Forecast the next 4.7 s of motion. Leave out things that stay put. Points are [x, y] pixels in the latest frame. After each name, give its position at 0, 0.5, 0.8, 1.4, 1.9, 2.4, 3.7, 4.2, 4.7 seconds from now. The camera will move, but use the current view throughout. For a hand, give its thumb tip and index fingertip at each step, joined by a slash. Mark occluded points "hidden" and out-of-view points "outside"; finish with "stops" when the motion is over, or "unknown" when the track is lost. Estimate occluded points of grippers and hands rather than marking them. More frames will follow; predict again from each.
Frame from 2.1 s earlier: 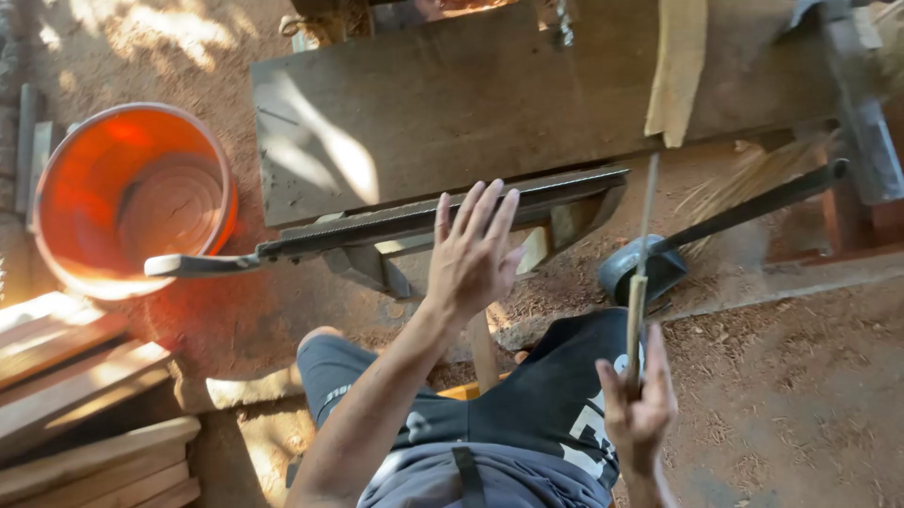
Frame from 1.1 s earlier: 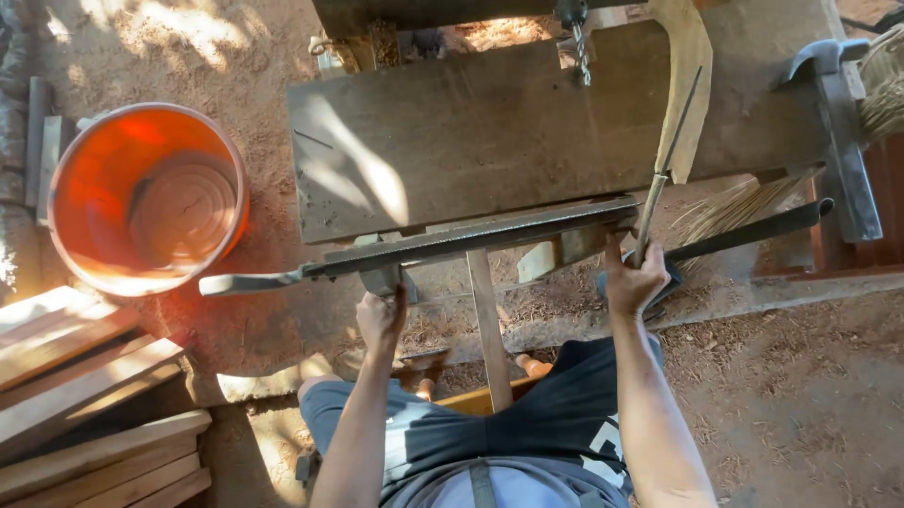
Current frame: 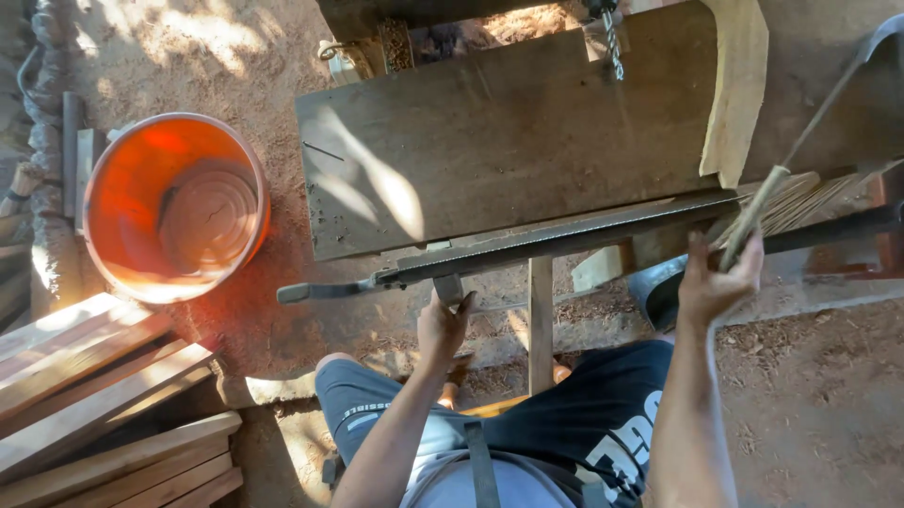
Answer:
metal file with wooden handle: [780, 169] [667, 305] [604, 328] [576, 324] [570, 322] [576, 317] [568, 327] [551, 273] [572, 339]
hand saw clamped in wooden saw vise: [530, 250] [544, 238] stops
left hand: [473, 295]/[453, 290] [482, 330]/[466, 336] [508, 341]/[504, 328] [545, 213]/[540, 204] [531, 222]/[526, 213] [538, 212]/[535, 207] [533, 224]/[527, 217] [518, 175]/[515, 167] [539, 231]/[537, 226]
right hand: [695, 227]/[754, 224] [657, 394]/[676, 358] [620, 419]/[627, 381] [598, 409]/[604, 369] [598, 407]/[600, 366] [601, 406]/[605, 365] [595, 420]/[598, 377] [574, 359]/[581, 317] [600, 435]/[603, 391]

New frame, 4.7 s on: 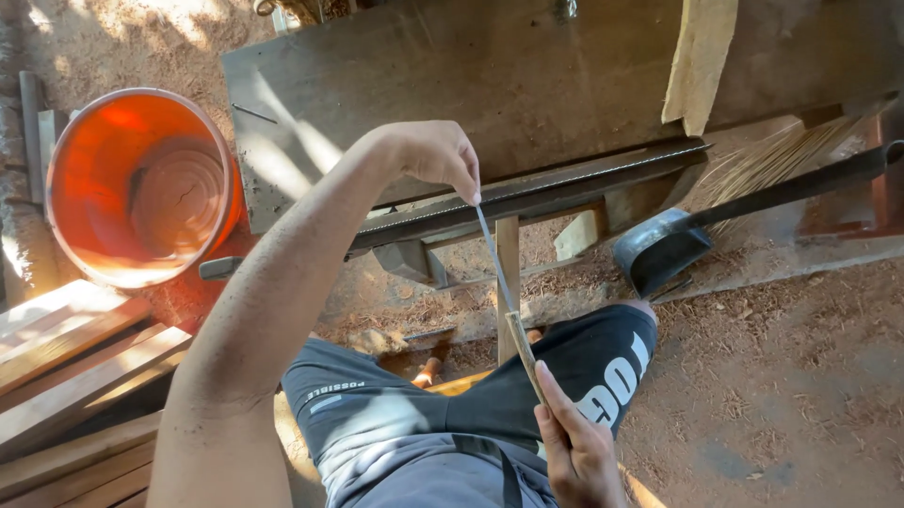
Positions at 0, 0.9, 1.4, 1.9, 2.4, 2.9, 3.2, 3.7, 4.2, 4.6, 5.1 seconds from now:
metal file with wooden handle: [511, 313] [519, 315] [496, 263] [511, 310] [494, 243] [502, 280] [493, 247] [496, 277] [505, 309] [487, 251] [498, 313]
left hand: [471, 202]/[473, 197] [479, 200]/[476, 196] [460, 155]/[463, 149] [471, 202]/[474, 196] [457, 133]/[457, 128] [462, 171]/[469, 165] [454, 136]/[451, 133] [455, 166]/[459, 160] [463, 198]/[465, 194] [451, 140]/[451, 137] [462, 201]/[462, 202]
right hand: [543, 410]/[545, 365] [549, 421]/[553, 376] [521, 359]/[527, 314] [538, 402]/[544, 360] [515, 338]/[522, 292] [532, 388]/[538, 342] [516, 344]/[523, 299] [523, 377]/[529, 331] [537, 412]/[539, 364] [512, 345]/[518, 304] [530, 412]/[533, 365]

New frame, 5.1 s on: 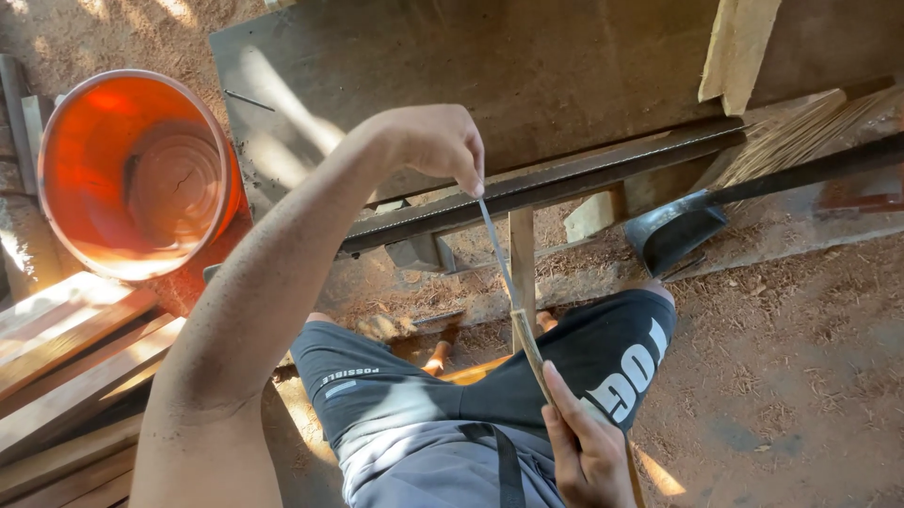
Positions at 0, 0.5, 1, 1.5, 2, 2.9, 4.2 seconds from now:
metal file with wooden handle: [517, 310] [507, 263] [506, 264] [520, 313] [505, 246] [500, 261] [492, 258]
left hand: [478, 193]/[476, 193] [465, 140]/[467, 136] [465, 143]/[468, 136] [474, 196]/[473, 192] [467, 124]/[465, 115] [456, 137]/[457, 133] [451, 138]/[455, 129]
right hand: [551, 411]/[554, 364] [537, 368]/[543, 320] [533, 360]/[540, 314] [551, 414]/[558, 368] [530, 347]/[537, 302] [528, 364]/[535, 318] [520, 355]/[525, 310]

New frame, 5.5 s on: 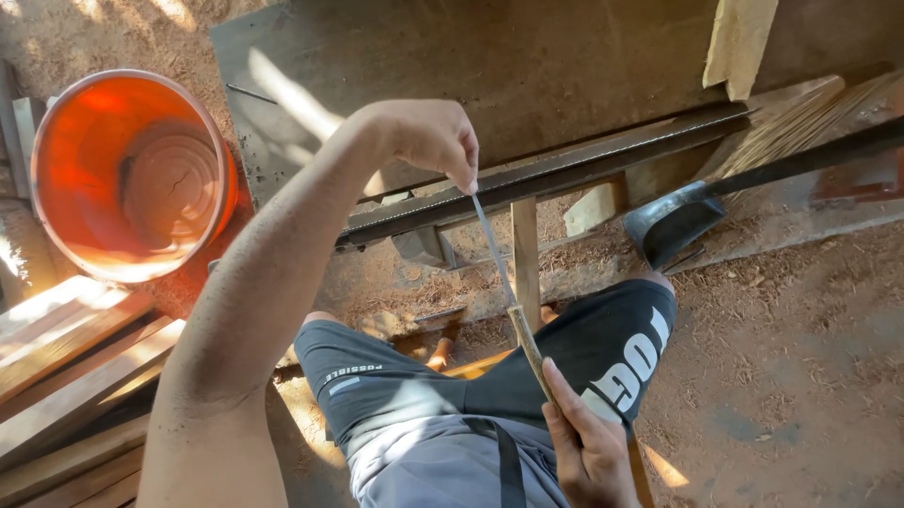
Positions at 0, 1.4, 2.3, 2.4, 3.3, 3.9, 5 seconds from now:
metal file with wooden handle: [514, 306] [499, 260] [507, 293] [510, 308] [506, 290] [515, 268] [504, 285]
left hand: [468, 190]/[467, 190] [452, 136]/[455, 134] [461, 176]/[462, 175] [465, 189]/[466, 185] [457, 164]/[460, 163] [469, 144]/[466, 139] [454, 160]/[451, 158]
right hand: [546, 398]/[550, 361] [529, 361]/[535, 314] [543, 396]/[547, 349] [547, 406]/[547, 364] [539, 386]/[542, 339] [546, 369]/[551, 321] [535, 385]/[539, 338]

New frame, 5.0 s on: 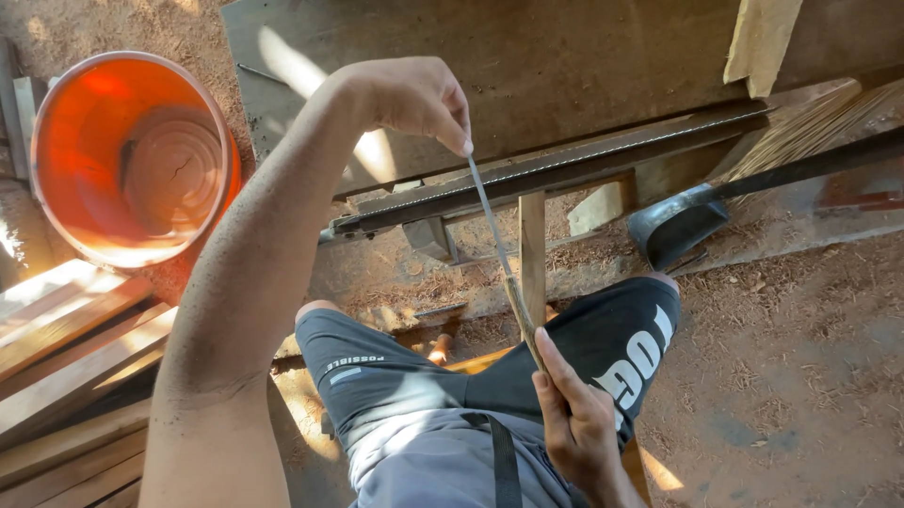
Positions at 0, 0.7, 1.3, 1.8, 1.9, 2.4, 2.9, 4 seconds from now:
metal file with wooden handle: [510, 278] [498, 246] [510, 315] [492, 243] [497, 266] [488, 242] [502, 272] [497, 291]
left hand: [463, 152]/[460, 151] [456, 117]/[457, 116] [465, 191]/[464, 191] [447, 110]/[444, 110] [453, 137]/[453, 137] [450, 120]/[454, 116] [460, 150]/[456, 148] [454, 166]/[456, 169]
right hand: [539, 378]/[544, 331] [526, 348]/[533, 301] [545, 415]/[546, 372] [518, 345]/[525, 300] [525, 367]/[532, 321] [514, 337]/[519, 294] [529, 372]/[534, 327] [528, 388]/[530, 345]

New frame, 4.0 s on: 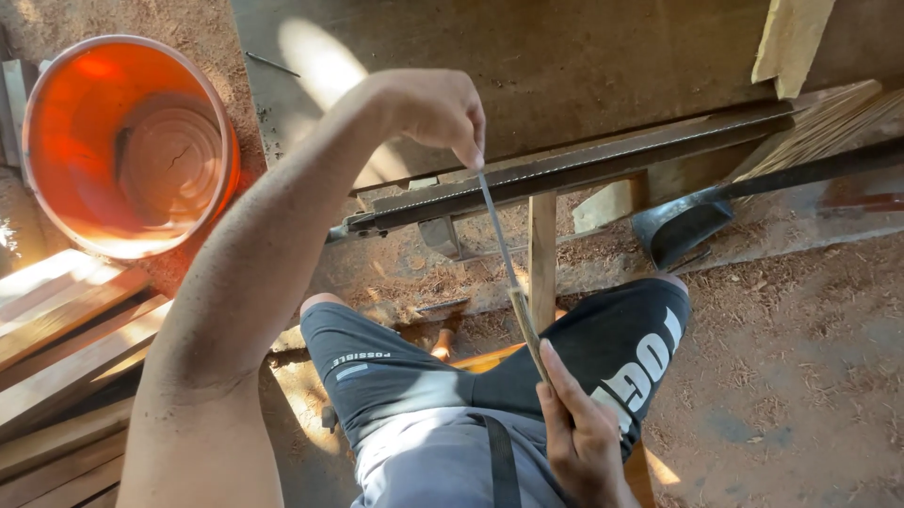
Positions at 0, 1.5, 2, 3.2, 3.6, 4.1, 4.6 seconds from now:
metal file with wooden handle: [516, 291] [516, 294] [512, 266] [494, 252] [513, 298] [487, 229] [507, 297]
left hand: [475, 164]/[475, 167] [474, 170]/[470, 170] [472, 135]/[466, 133] [453, 125]/[455, 123] [471, 173]/[469, 170] [446, 104]/[444, 95] [470, 170]/[465, 170]
right hand: [544, 387]/[548, 345] [547, 395]/[551, 350] [539, 369]/[545, 321] [519, 345]/[526, 301] [542, 402]/[548, 357] [511, 328]/[519, 283] [535, 401]/[541, 354]

